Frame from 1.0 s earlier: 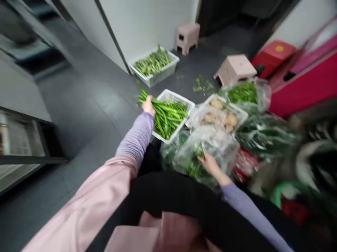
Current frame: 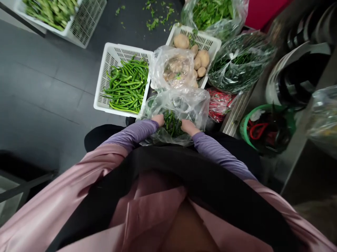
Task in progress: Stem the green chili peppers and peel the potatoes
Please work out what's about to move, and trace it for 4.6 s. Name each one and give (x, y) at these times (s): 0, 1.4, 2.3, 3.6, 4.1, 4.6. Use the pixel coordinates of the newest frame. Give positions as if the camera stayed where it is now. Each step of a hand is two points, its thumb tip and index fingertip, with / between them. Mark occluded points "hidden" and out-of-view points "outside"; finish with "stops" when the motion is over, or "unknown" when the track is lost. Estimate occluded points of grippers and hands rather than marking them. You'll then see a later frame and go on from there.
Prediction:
small bunch of green chili peppers: (170, 120) (165, 122) (151, 115) (158, 114) (157, 114) (170, 122)
clear plastic bag of chilies and stems: (176, 115) (171, 117) (169, 120) stops
left hand: (169, 120)/(166, 117) (166, 127)/(163, 125) (145, 104)/(141, 104) (155, 101)/(152, 106) (151, 98)/(147, 105) (155, 107)/(152, 113)
right hand: (182, 127)/(181, 124) (173, 124)/(173, 118) (173, 129)/(170, 124) (174, 124)/(177, 125) (173, 125)/(174, 127) (166, 131)/(170, 134)

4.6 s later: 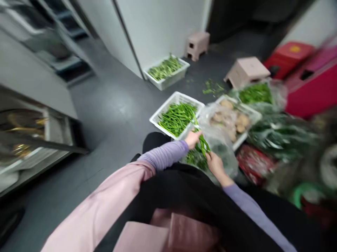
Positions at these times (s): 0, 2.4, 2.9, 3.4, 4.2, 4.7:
small bunch of green chili peppers: (202, 141) (167, 107) stops
clear plastic bag of chilies and stems: (208, 153) hidden (203, 140) (203, 137) stops

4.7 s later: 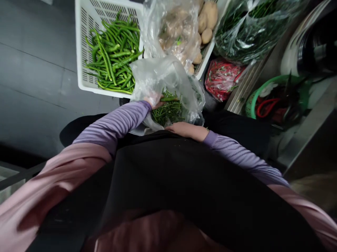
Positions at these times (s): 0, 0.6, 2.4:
few green chili peppers: (168, 99) (163, 98) (117, 107)
left hand: (164, 105)/(164, 104) (170, 98)/(172, 102) (128, 109)/(128, 113)
right hand: (167, 133)/(165, 133) (164, 118)/(166, 119) (188, 80)/(188, 77)

